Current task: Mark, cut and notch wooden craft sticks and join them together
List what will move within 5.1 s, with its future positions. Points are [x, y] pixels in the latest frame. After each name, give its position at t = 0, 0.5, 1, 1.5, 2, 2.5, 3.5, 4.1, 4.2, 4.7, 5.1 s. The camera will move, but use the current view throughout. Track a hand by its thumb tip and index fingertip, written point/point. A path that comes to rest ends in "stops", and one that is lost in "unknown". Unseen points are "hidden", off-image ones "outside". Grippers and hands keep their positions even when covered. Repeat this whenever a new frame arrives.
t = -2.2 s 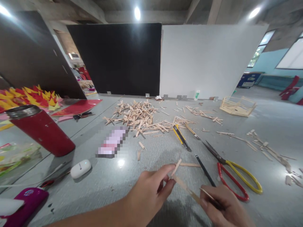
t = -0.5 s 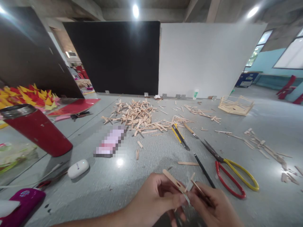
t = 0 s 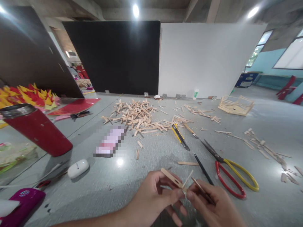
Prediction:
notched wooden craft stick: [187, 182] [186, 179] [198, 216] [199, 217] [199, 218] [179, 176] [180, 172] [164, 159] [175, 171] [181, 189] [186, 205]
slotted wooden craft stick: [174, 180] [176, 179] [184, 200] [189, 207] [186, 206] [172, 176] [177, 175] [190, 166] [192, 167] [194, 181] [192, 183]
plain wooden craft stick: [199, 187] [199, 184] [191, 169] [183, 184] [181, 180] [191, 171] hidden [203, 161] [203, 157] [200, 163] hidden
left hand: [190, 193]/[181, 188] [189, 193]/[183, 189] [197, 203]/[186, 210] [202, 222]/outside [199, 205]/[187, 212] [182, 174]/[176, 181] [178, 170]/[171, 176] [167, 158]/[167, 163] [172, 166]/[172, 171] [178, 180]/[177, 185] [181, 197]/[182, 199]
right hand: [185, 189]/[189, 206] [185, 186]/[188, 203] [191, 174]/[184, 172] [188, 184]/[179, 180] [188, 184]/[180, 177] [191, 179]/[186, 180] [180, 190]/[184, 210] [205, 165]/[211, 183] [207, 163]/[215, 181] [205, 170]/[217, 187] unknown

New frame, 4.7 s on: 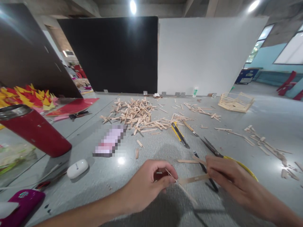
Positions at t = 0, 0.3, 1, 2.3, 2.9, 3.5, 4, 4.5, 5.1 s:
notched wooden craft stick: [181, 187] [186, 203] [184, 191] [184, 176] [181, 176] [186, 181] [182, 177] [178, 173] [179, 180]
slotted wooden craft stick: [194, 179] [192, 182] [187, 187] [179, 182] [178, 180] [174, 184] [173, 185] [170, 178] [177, 179]
plain wooden craft stick: [200, 161] hidden hidden hidden [188, 177] hidden hidden [187, 165] [189, 168]
left hand: [177, 179]/[177, 184] [181, 196]/[182, 198] [186, 183]/[176, 170] [192, 194]/[185, 183] [192, 191]/[184, 184] [196, 204]/[191, 210] [193, 193]/[183, 186] [189, 185]/[179, 180] [188, 185]/[178, 180]

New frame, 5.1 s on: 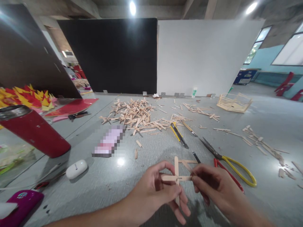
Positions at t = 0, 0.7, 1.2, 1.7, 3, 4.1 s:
notched wooden craft stick: [177, 179] [159, 164] [159, 181] [160, 184] [178, 172] [185, 180]
slotted wooden craft stick: [176, 178] [179, 171] [180, 177] [180, 168] [189, 165] [143, 185]
plain wooden craft stick: [187, 167] [186, 164] [198, 184] [198, 175] hidden [184, 169]
left hand: [186, 184]/[177, 180] [174, 161]/[167, 174] [177, 165]/[171, 178] [163, 158]/[169, 164] [173, 170]/[173, 175] [175, 209]/[178, 197]
right hand: [186, 176]/[190, 184] [190, 171]/[188, 170] [183, 184]/[180, 183] [184, 175]/[181, 174] [200, 161]/[190, 162] [196, 172]/[186, 164]

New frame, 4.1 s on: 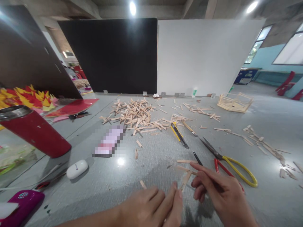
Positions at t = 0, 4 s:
notched wooden craft stick: [185, 181] [186, 193]
left hand: [175, 210]/[178, 198] [189, 201]/[185, 212]

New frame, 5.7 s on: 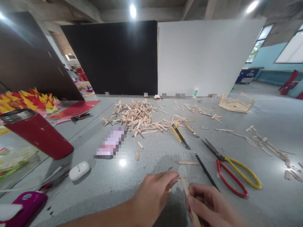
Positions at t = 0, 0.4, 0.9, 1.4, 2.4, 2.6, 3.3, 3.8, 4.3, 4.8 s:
notched wooden craft stick: hidden [183, 175] [185, 187] [183, 189] [178, 193] [192, 190] [183, 188] [187, 201] [182, 210] [181, 205]
slotted wooden craft stick: [194, 214] [192, 215] [169, 210] [164, 192] [171, 188] [173, 186] [159, 175] [164, 182] [168, 191] [168, 192]
plain wooden craft stick: [185, 187] [186, 186] [194, 171] [202, 158] [185, 193] [189, 171] [191, 176] [187, 193] [186, 205] [187, 203]
left hand: [174, 180]/[180, 183] [186, 180]/[180, 176] [187, 189]/[182, 188] [180, 168]/[177, 172] [188, 198]/[175, 205] [182, 189]/[175, 198] [176, 180]/[174, 184] [177, 195]/[174, 197] [186, 199]/[173, 220] [179, 200]/[176, 215]
right hand: [188, 189]/[188, 205] [179, 194]/[185, 211] [189, 189]/[183, 179] [203, 179]/[191, 161] [188, 188]/[184, 192] [199, 168]/[199, 176] [195, 167]/[198, 179] [194, 185]/[197, 197] [188, 195]/[190, 210] [189, 192]/[189, 209]

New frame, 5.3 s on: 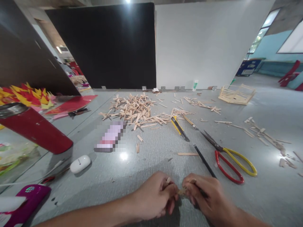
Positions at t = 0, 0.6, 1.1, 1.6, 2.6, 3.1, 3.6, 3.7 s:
notched wooden craft stick: [180, 192] hidden hidden [184, 197] [174, 152] [166, 142] [174, 153] [173, 158]
slotted wooden craft stick: [168, 181] [171, 183] [168, 178] [174, 186] [170, 178] [186, 154] [194, 150] [194, 159]
plain wooden craft stick: [185, 190] [189, 191] [185, 178] [190, 198] [180, 155] [171, 149] [179, 159] [180, 162]
left hand: [181, 187]/[177, 200] [191, 187]/[184, 205] [179, 180]/[179, 187] [198, 188]/[181, 202] [180, 158]/[176, 166] [169, 148]/[166, 158] [176, 159]/[171, 169] [177, 162]/[173, 171]
right hand: [186, 182]/[189, 200] [192, 186]/[192, 200] [187, 175]/[182, 174] [183, 176]/[173, 173] [175, 213]/[168, 208] [198, 169]/[191, 159] [196, 162]/[187, 160] [193, 166]/[185, 174]

